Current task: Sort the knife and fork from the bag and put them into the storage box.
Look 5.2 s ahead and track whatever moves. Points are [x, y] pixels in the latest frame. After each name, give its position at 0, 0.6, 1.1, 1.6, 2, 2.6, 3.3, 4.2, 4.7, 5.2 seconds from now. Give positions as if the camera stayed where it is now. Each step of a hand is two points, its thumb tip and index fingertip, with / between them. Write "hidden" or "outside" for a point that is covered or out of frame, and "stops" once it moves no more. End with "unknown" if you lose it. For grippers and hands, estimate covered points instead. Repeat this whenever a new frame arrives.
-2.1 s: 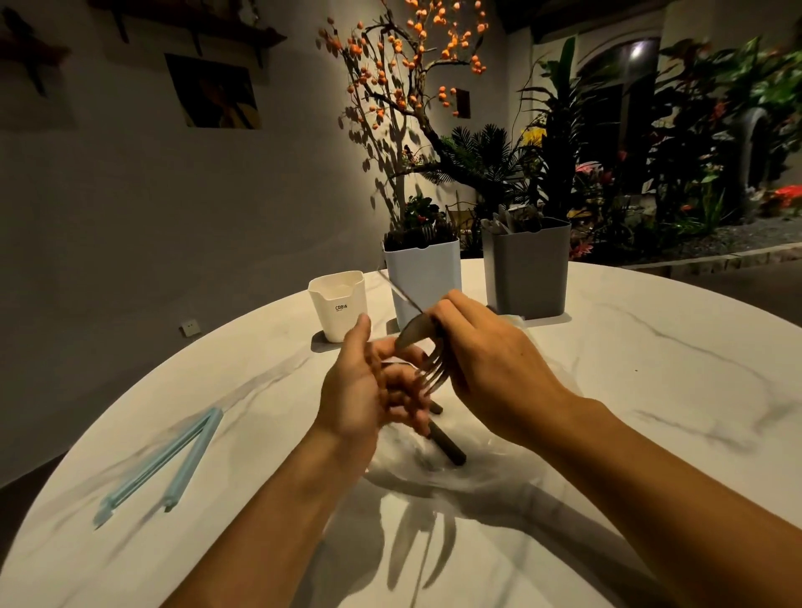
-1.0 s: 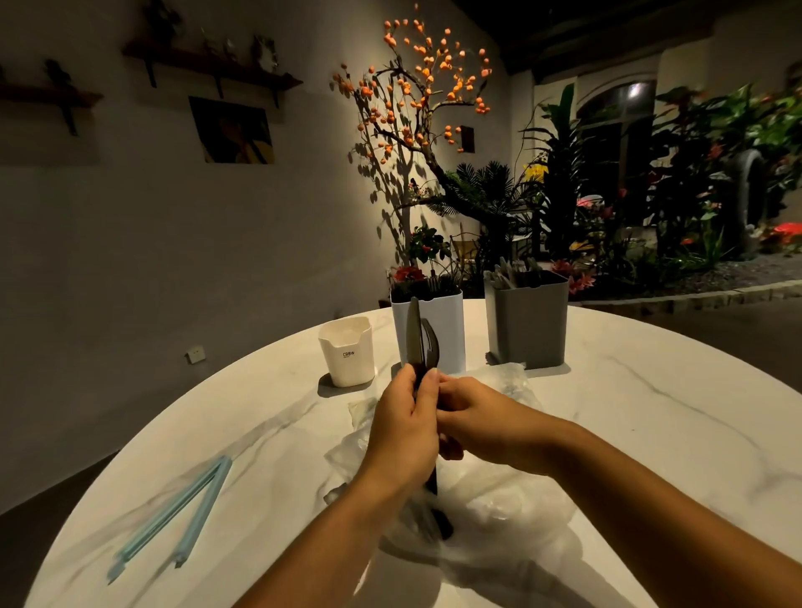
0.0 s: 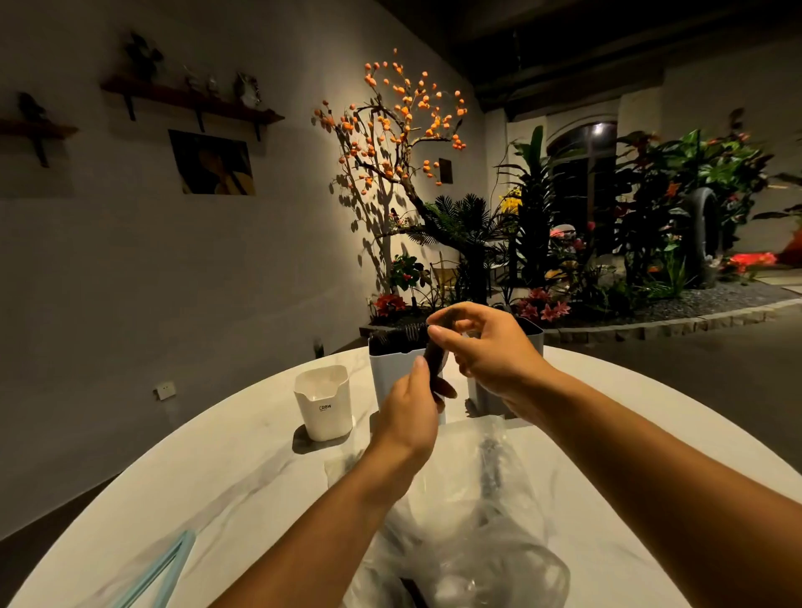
translucent plastic bag: [457, 527] [457, 527] [457, 527] [457, 527] [457, 527] [457, 527] [457, 527] [431, 502] [438, 510] [445, 525]
metal table knife: [432, 374] [443, 386] [486, 317] [491, 330] hidden hidden hidden hidden hidden hidden
bunch of metal forks: [429, 389] [435, 397] [407, 348] [427, 371] [424, 373] [413, 323] hidden hidden hidden hidden
bunch of metal table knives: hidden hidden hidden hidden hidden hidden hidden hidden [408, 559] [426, 526]
left hand: [418, 351]/[455, 392] [443, 360]/[462, 380] [408, 336]/[431, 346] [427, 351]/[441, 356] [422, 345]/[434, 343] [402, 371]/[387, 337] [369, 418]/[399, 379] [430, 511]/[423, 501] [399, 519]/[406, 493] [367, 506]/[376, 487]
right hand: [430, 327]/[426, 323] [465, 330]/[457, 308] [514, 271]/[520, 257] [496, 325]/[487, 322] [418, 325]/[411, 309] [417, 307]/[412, 299] [420, 362]/[404, 361] [425, 501]/[419, 471] [390, 573]/[386, 545] [429, 550]/[416, 508]

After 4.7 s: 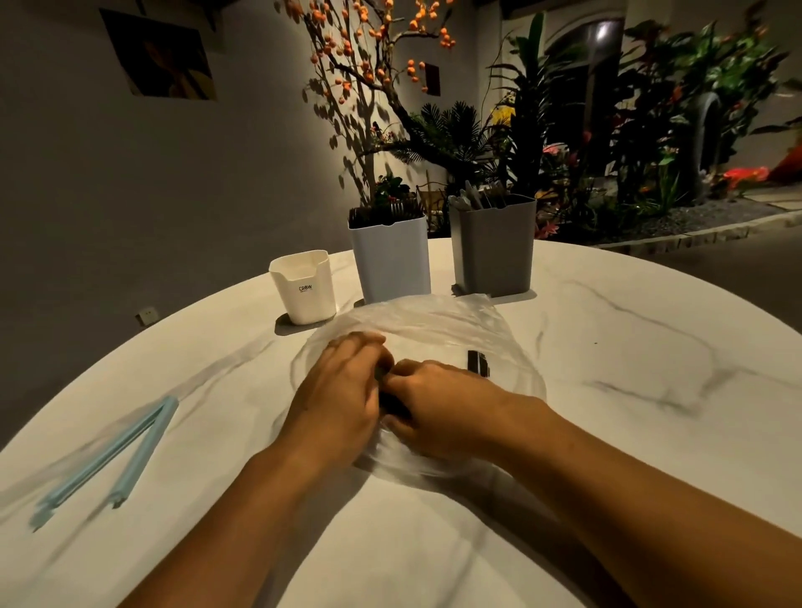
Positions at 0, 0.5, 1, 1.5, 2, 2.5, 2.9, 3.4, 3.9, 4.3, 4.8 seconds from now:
translucent plastic bag: [424, 382] [428, 383] [429, 386] [426, 387] [428, 391] [421, 382] [418, 386] [432, 400] stops
bunch of metal table knives: [392, 401] [410, 373] [420, 368] [423, 353] [425, 357] [371, 408] [357, 412] [402, 348] [410, 336] [401, 336] [398, 308]
left hand: [383, 366]/[390, 346] [346, 343]/[356, 326] [343, 350]/[348, 322] [352, 352]/[356, 332] [369, 335]/[381, 344] [355, 360]/[366, 356] [374, 362]/[394, 375] [417, 319]/[443, 329] [403, 326]/[430, 305] [396, 320]/[427, 337] [399, 283]/[422, 309]
right hand: [374, 411]/[370, 393] [413, 392]/[400, 359] [419, 386]/[422, 364] [420, 370]/[418, 337] [413, 344]/[403, 352] [356, 378]/[344, 375] [378, 331]/[374, 335] [396, 284]/[403, 247] [393, 280]/[392, 238] [409, 284]/[412, 245] [401, 253]/[392, 225]

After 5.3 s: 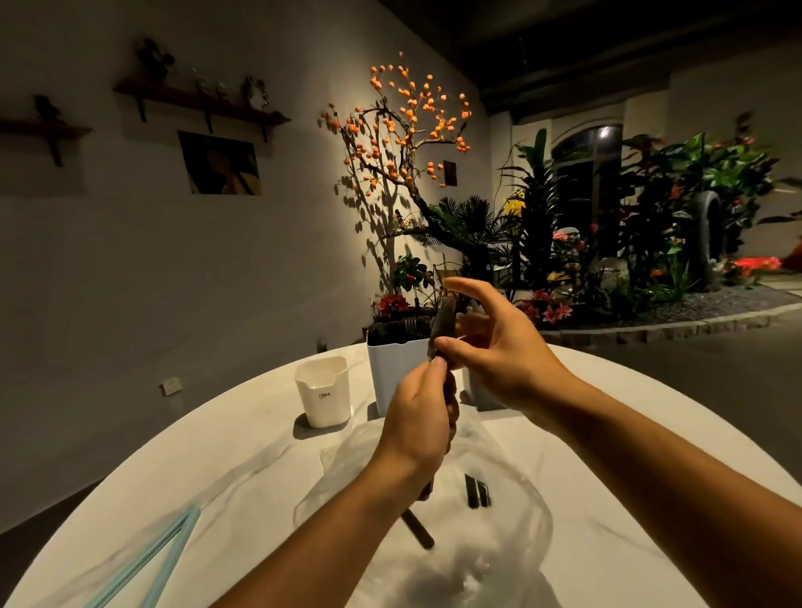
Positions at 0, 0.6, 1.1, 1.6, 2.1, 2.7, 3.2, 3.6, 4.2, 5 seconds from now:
translucent plastic bag: [445, 520] [445, 520] [445, 520] [445, 520] [445, 520] [451, 459] [459, 467] [452, 475] [453, 469] [453, 479]
bunch of metal table knives: [439, 376] [530, 263] [496, 288] [492, 315] hidden hidden hidden hidden hidden hidden
left hand: [438, 354]/[460, 390] [466, 334]/[472, 314] [472, 361]/[470, 330] [447, 362]/[451, 325] [411, 368]/[421, 352] [425, 480]/[404, 383] [403, 477]/[402, 486] [399, 469]/[401, 476] [399, 510]/[404, 465] [446, 571]/[423, 466]
right hand: [435, 342]/[440, 278] [536, 238]/[553, 195] [495, 272]/[500, 238] [499, 318]/[488, 314] [441, 439]/[440, 463] [505, 513]/[466, 433] [472, 511]/[452, 480] [468, 501]/[435, 489] [467, 489]/[434, 474] [469, 523]/[429, 484]

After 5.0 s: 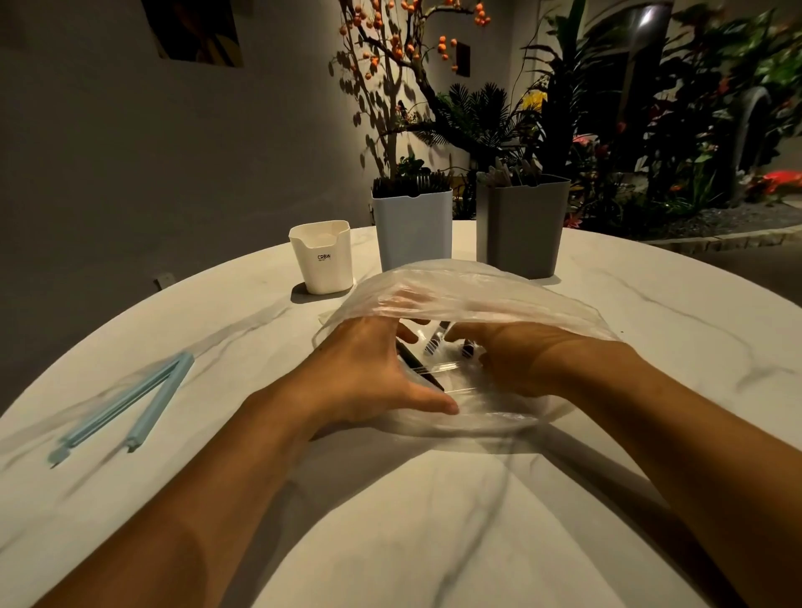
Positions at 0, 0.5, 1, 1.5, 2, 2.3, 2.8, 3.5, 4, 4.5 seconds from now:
translucent plastic bag: [461, 345] [468, 347] [483, 340] [467, 351] [471, 346] [471, 346] [471, 354] [464, 357] [446, 347] [427, 379]
metal fork: hidden hidden hidden hidden hidden hidden [407, 334] [427, 310] [353, 306] [372, 345]
small clear plastic spoons: hidden hidden hidden hidden hidden hidden hidden [388, 260] [306, 281] [320, 315]
left hand: [464, 403]/[439, 306] [431, 338]/[415, 318] [470, 380]/[468, 339] [385, 245]/[413, 264] [433, 320]/[440, 285] [445, 364]/[434, 293] [448, 344]/[437, 319] [418, 278]/[446, 300] [324, 286]/[360, 295] [341, 337]/[366, 342]
right hand: [483, 373]/[440, 338] [460, 348]/[471, 351] [471, 357]/[481, 349] [465, 353]/[468, 316] [458, 339]/[455, 322] [448, 333]/[443, 341] [451, 292]/[449, 336] [481, 311]/[471, 347] [430, 391]/[411, 303] [452, 414]/[437, 342]

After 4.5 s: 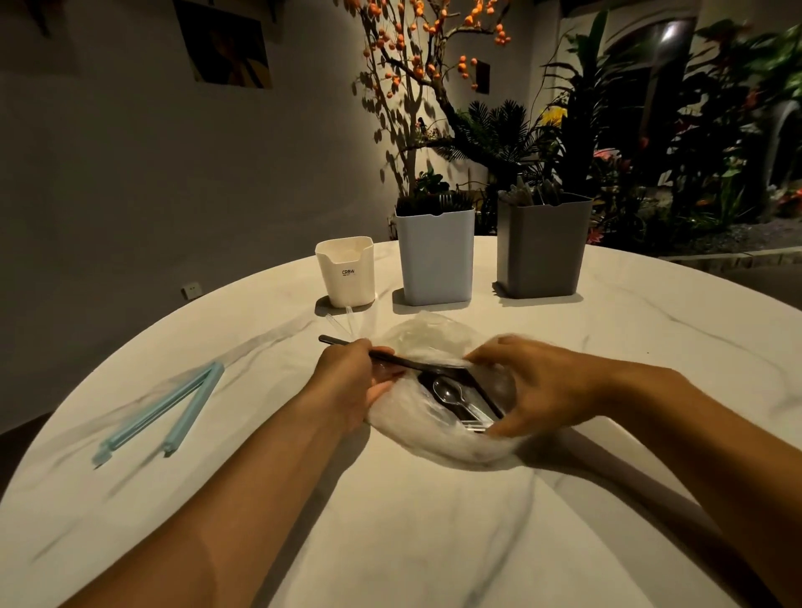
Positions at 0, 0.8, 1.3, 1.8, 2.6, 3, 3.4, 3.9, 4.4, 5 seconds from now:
translucent plastic bag: [449, 395] [449, 405] [455, 417] [478, 417] stops
metal fork: [395, 360] [406, 349] [426, 323] [398, 320] [431, 298] [461, 271] [464, 254] [483, 219] [481, 156] [431, 170]
small clear plastic spoons: [345, 330] [353, 317] [369, 300] [340, 295] [403, 285] [422, 282] [439, 248] [446, 211] [403, 224] [386, 229]
left hand: [364, 351]/[389, 356] [368, 329]/[399, 343] [377, 301]/[414, 316] [361, 301]/[392, 312] [414, 296]/[442, 299] [431, 294]/[457, 305] [451, 257]/[483, 271] [453, 219]/[484, 247] [414, 230]/[425, 237] [394, 235]/[398, 240]
right hand: [474, 431]/[458, 358] [458, 428]/[444, 332] [442, 429]/[439, 348] [463, 324]/[459, 301] [454, 318]/[452, 307] [471, 283]/[462, 294] [469, 256]/[465, 266] [473, 268]/[460, 240] [482, 148]/[487, 77] [436, 148]/[429, 117]

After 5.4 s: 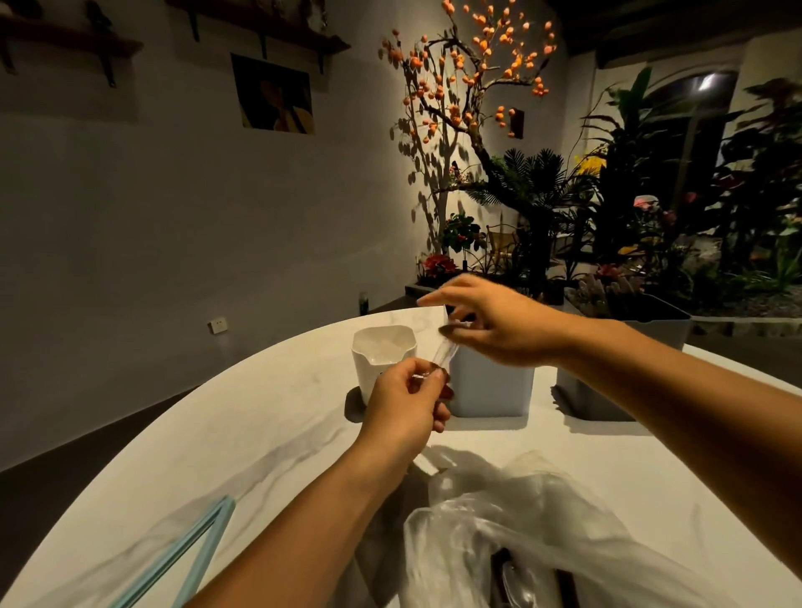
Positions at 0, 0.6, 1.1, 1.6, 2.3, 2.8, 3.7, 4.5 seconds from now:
translucent plastic bag: [533, 539] [533, 539] [533, 539] [533, 539] [533, 539] [533, 539] [533, 539] [496, 548]
small clear plastic spoons: [437, 360] [414, 382] [414, 385] [415, 402] [400, 303] [389, 347] hidden hidden
left hand: [436, 365]/[445, 369] [418, 371]/[418, 363] [409, 372]/[415, 361] [390, 357]/[396, 341] [381, 396]/[364, 339] [374, 393]/[362, 346] [555, 593]/[552, 552] outside/[495, 538]
right hand: [440, 332]/[418, 307] [441, 370]/[430, 374] [452, 369]/[430, 363] [422, 361]/[414, 353] [415, 288]/[413, 273] [394, 342]/[378, 324] [548, 521]/[584, 571] [523, 600]/[506, 541]

